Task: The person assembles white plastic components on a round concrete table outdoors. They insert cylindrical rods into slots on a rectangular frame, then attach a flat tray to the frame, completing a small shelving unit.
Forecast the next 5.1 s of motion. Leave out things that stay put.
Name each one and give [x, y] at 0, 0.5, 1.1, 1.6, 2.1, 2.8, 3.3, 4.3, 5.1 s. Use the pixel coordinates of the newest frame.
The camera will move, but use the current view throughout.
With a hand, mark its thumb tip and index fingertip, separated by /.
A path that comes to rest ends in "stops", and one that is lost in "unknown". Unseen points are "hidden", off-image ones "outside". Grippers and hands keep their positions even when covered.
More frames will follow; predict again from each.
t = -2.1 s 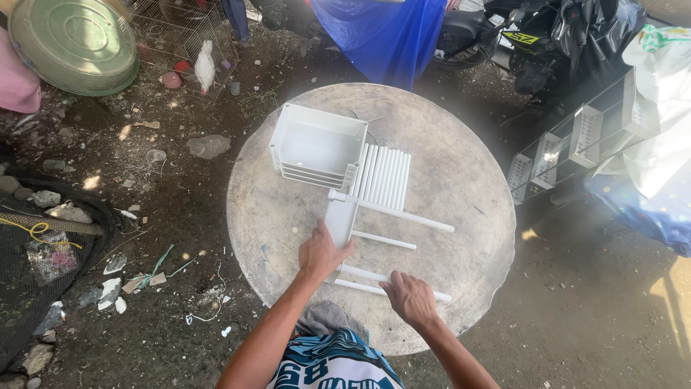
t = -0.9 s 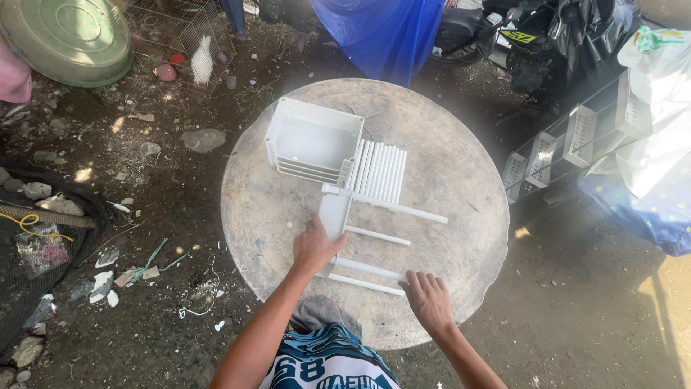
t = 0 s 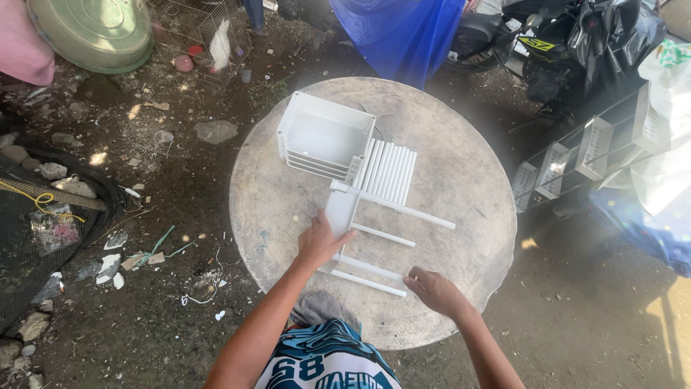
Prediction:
left hand: [353, 234]/[320, 213] [342, 217]/[327, 218] [340, 216]/[325, 219] stops
right hand: [406, 279]/[410, 285] [402, 283]/[413, 286] [406, 286]/[413, 291] [410, 294]/[418, 292] [413, 285]/[419, 300] [439, 295]/[435, 292] [442, 295]/[439, 287] [439, 292]/[435, 287] [406, 286]/[411, 280]

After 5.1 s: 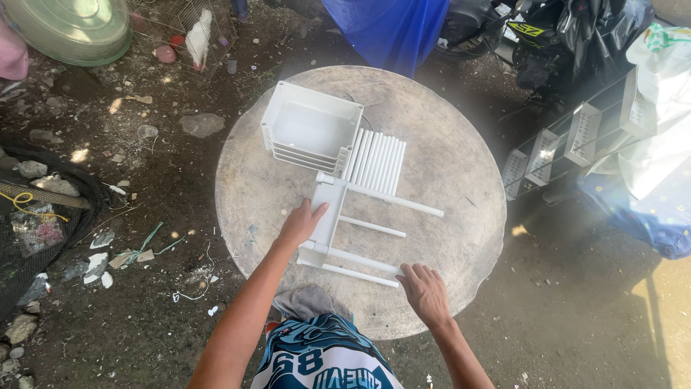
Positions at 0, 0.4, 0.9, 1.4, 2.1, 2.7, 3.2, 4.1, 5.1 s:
white plastic rod: [381, 266] [382, 266] [380, 266] [397, 246] [520, 191] [448, 162] [417, 164] [413, 156] [413, 156]
white plastic rod: [394, 200] [394, 200] [394, 200] [394, 200] [394, 200] [394, 200] [394, 200] [408, 203] [397, 215]
white plastic tray base with feet: [324, 214] [324, 214] [324, 215] [323, 214] [319, 222] [318, 235] [315, 234] [351, 177] [327, 222]
left hand: [326, 204]/[312, 211] [327, 205]/[312, 209] [326, 205]/[311, 209] [325, 205]/[311, 207] [321, 210]/[308, 214] [316, 224]/[306, 226] [316, 230]/[305, 222] [427, 316]/[472, 303] [346, 220]/[317, 179]
right hand: [397, 276]/[402, 269] [399, 272]/[400, 282] [401, 277]/[403, 272] [416, 273]/[410, 271] [486, 230]/[486, 215] [426, 197]/[428, 194] [406, 194]/[409, 191] [435, 204]/[434, 200] [408, 221]/[419, 226]

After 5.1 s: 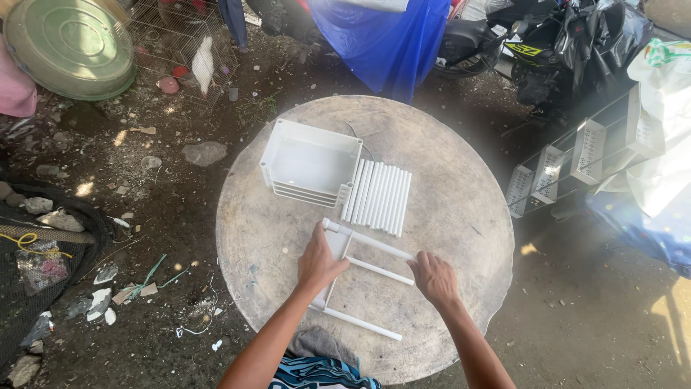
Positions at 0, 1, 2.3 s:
right hand: [409, 259]/[421, 264] [414, 260]/[405, 250] [381, 248]/[396, 259]

